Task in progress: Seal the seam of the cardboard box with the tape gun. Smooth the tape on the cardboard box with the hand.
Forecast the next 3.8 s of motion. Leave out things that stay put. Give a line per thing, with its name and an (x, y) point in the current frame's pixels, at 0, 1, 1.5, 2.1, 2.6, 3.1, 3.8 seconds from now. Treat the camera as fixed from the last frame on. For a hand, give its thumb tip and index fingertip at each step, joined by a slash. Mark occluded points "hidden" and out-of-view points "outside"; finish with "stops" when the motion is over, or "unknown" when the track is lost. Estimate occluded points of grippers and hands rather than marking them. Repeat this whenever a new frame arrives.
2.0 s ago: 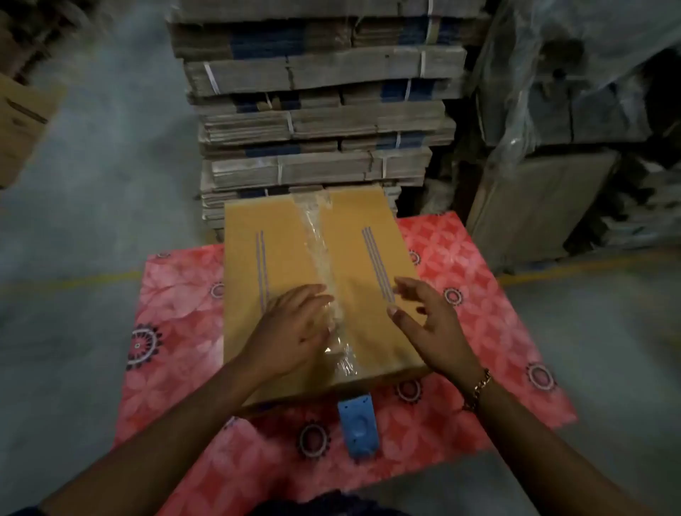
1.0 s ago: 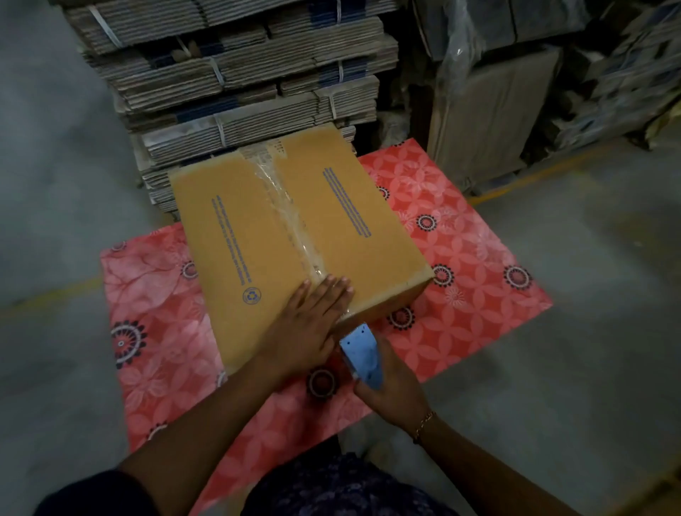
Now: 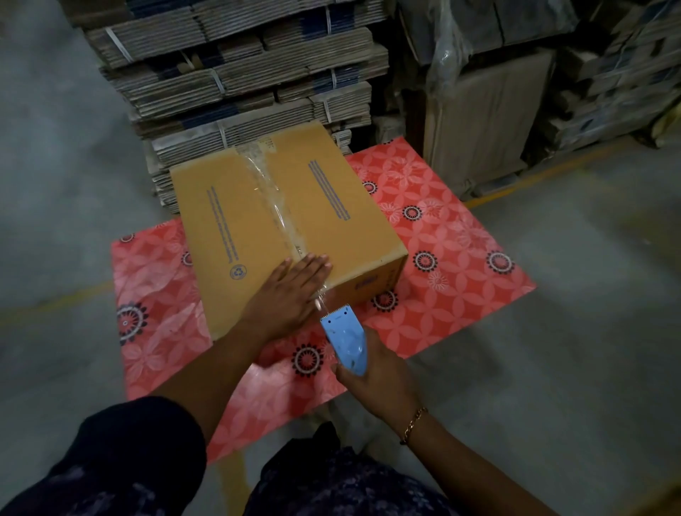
blue tape gun with tape roll: (347, 340) (388, 374) (337, 348) (340, 352) (346, 350) stops
left hand: (315, 297)/(324, 262) (320, 296)/(324, 262) (321, 298)/(324, 262) (319, 289)/(323, 256) (319, 277)/(322, 245) (309, 295)/(323, 247) (321, 276)/(324, 247)
right hand: (335, 367)/(356, 333) (347, 363)/(360, 363) (364, 354)/(336, 338) (357, 374)/(338, 346) (330, 283)/(332, 285) stops

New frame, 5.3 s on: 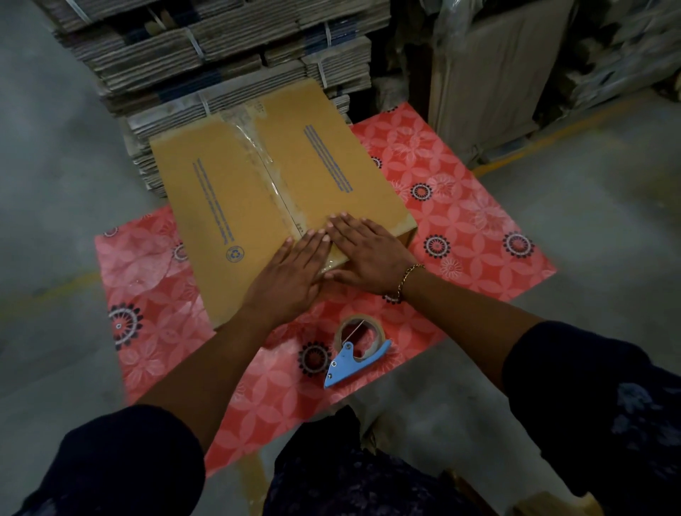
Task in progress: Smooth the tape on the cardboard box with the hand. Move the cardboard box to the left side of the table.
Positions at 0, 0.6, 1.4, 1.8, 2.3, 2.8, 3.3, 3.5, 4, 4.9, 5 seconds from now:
brown cardboard box: (280, 194) (280, 194) (280, 194) (280, 194) (280, 194) (280, 194) (280, 194) (280, 194) (281, 196) (178, 237) (176, 236)
left hand: (323, 279)/(323, 238) (325, 278)/(321, 237) (316, 282)/(305, 238) (318, 276)/(306, 243) (332, 270)/(309, 242) (310, 282)/(307, 243) (326, 272)/(306, 246) (322, 275)/(306, 246) (251, 282)/(199, 269) (103, 326)/(101, 323) (103, 322)/(101, 322)
right hand: (328, 272)/(332, 224) (337, 270)/(331, 226) (331, 275)/(316, 227) (327, 264)/(312, 231) (329, 271)/(317, 234) (342, 266)/(314, 234) (324, 269)/(312, 232) (327, 266)/(310, 231) (376, 203)/(387, 174) (269, 234)/(276, 224) (268, 233)/(276, 224)

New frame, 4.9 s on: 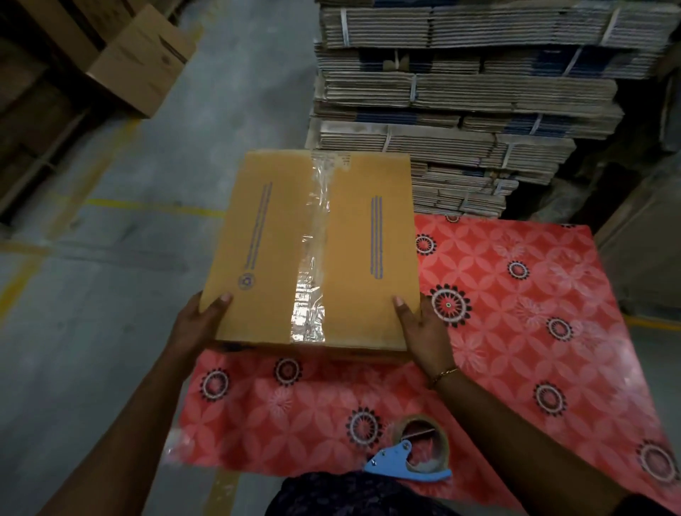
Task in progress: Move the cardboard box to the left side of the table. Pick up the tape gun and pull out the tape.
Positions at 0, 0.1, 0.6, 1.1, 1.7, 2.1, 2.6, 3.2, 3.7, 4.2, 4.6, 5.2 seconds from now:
blue tape gun with tape roll: (412, 451) (412, 451) (412, 451) (412, 453) (524, 404) (512, 361) (454, 305) (392, 216) (403, 219) (391, 216) (392, 276) (383, 287)
left hand: (228, 296)/(227, 291) (230, 293)/(227, 290) (378, 382)/(376, 377) (400, 424)/(391, 450) (496, 387)/(569, 437) (518, 375)/(550, 358) (453, 306)/(495, 311) (386, 222)/(427, 224) (397, 226)/(432, 236) (394, 217)/(423, 222) (378, 274)/(391, 277) (355, 309)/(357, 295)
right hand: (398, 299)/(405, 288) (398, 297)/(404, 288) (458, 387)/(458, 393) (429, 451)/(437, 463) (543, 367)/(534, 345) (557, 478)/(521, 478) (495, 431)/(506, 454) (427, 312)/(401, 329) (425, 289)/(405, 306) (413, 327)/(416, 352) (400, 363)/(400, 378) (389, 358)/(373, 383)

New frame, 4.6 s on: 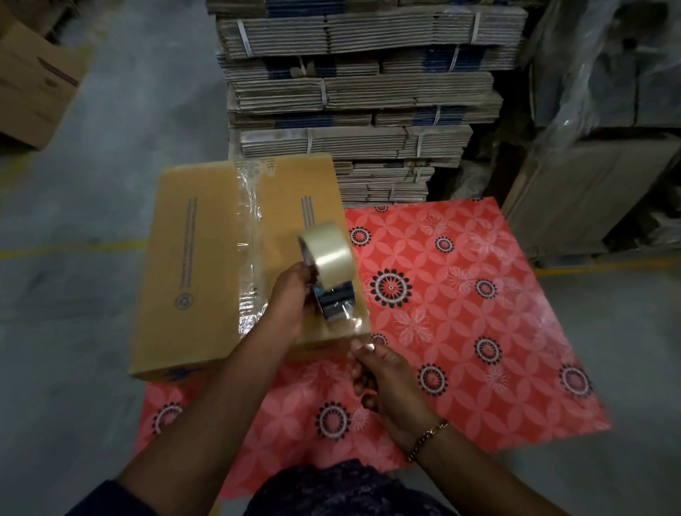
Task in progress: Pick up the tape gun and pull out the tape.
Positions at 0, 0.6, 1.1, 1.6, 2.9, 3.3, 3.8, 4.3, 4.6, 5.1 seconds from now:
left hand: (316, 269)/(329, 270) (301, 307)/(300, 293) (332, 344)/(334, 340) (340, 346)/(340, 344) (338, 344)/(337, 348) (344, 336)/(330, 348) (349, 320)/(366, 339) (357, 327)/(368, 333) (359, 332)/(366, 341) (357, 335)/(362, 349)
right hand: (350, 346)/(351, 360) (339, 345)/(328, 372) (352, 332)/(330, 367) (366, 347)/(363, 327) (362, 330)/(366, 335) (368, 327)/(371, 333) (374, 325)/(377, 330) (368, 324)/(369, 326) (374, 320)/(378, 333) (357, 330)/(354, 351)

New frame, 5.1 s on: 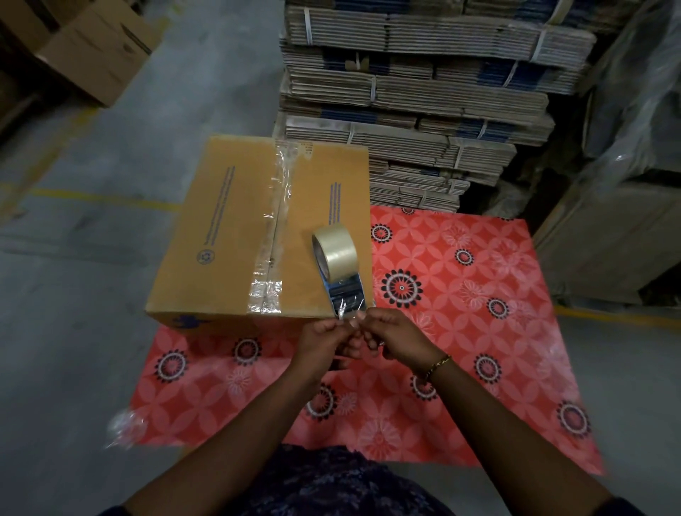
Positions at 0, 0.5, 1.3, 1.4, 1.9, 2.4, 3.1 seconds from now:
blue tape gun with tape roll: (339, 267) (339, 267) (341, 268) (343, 267) (385, 260) (492, 305) (495, 301)
left hand: (357, 318)/(360, 332) (351, 324)/(355, 337) (341, 323)/(335, 346) (340, 323)/(334, 346) (337, 346)/(333, 358) (458, 330)/(459, 333) (465, 311)/(456, 326)
right hand: (358, 313)/(351, 331) (356, 316)/(365, 343) (321, 282)/(354, 255) (321, 279)/(352, 263) (377, 268)/(388, 255) (500, 306)/(497, 305) (502, 304)/(502, 308)

